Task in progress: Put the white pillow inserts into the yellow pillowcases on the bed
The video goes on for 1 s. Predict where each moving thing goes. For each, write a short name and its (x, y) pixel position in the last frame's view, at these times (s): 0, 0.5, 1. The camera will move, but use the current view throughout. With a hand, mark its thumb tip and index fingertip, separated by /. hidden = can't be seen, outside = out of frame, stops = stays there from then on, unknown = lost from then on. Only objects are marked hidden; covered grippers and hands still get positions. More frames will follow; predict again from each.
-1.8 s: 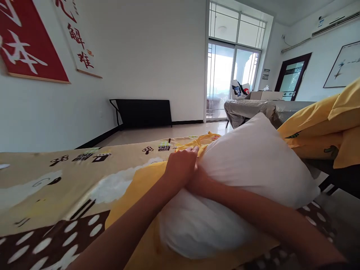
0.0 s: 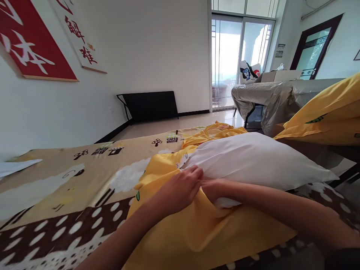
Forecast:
yellow pillowcase with leaf print: (191, 221) (172, 211) (173, 167)
left hand: (201, 178)/(200, 184) (155, 177)/(159, 193) (164, 125)/(165, 128)

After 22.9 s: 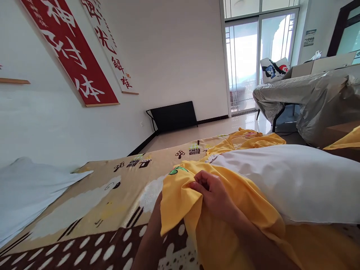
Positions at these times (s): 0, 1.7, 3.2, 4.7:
right hand: (189, 184)/(199, 190) (190, 199)/(194, 201) (192, 194)/(192, 194) (189, 206)/(196, 204)

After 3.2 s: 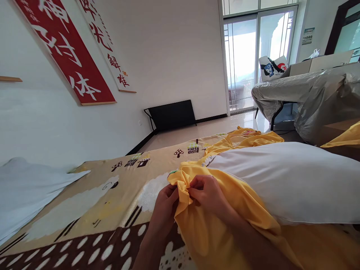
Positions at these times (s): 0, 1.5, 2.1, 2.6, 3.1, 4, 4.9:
left hand: (188, 192)/(188, 183) (183, 195)/(180, 200) (189, 205)/(191, 199) (180, 210)/(185, 196) (173, 203)/(172, 193) (186, 201)/(188, 194) (182, 202)/(181, 197)
right hand: (191, 193)/(191, 193) (187, 205)/(194, 203) (191, 201)/(195, 202) (191, 201)/(198, 202) (192, 196)/(188, 197) (181, 195)/(187, 202) (187, 192)/(190, 193)

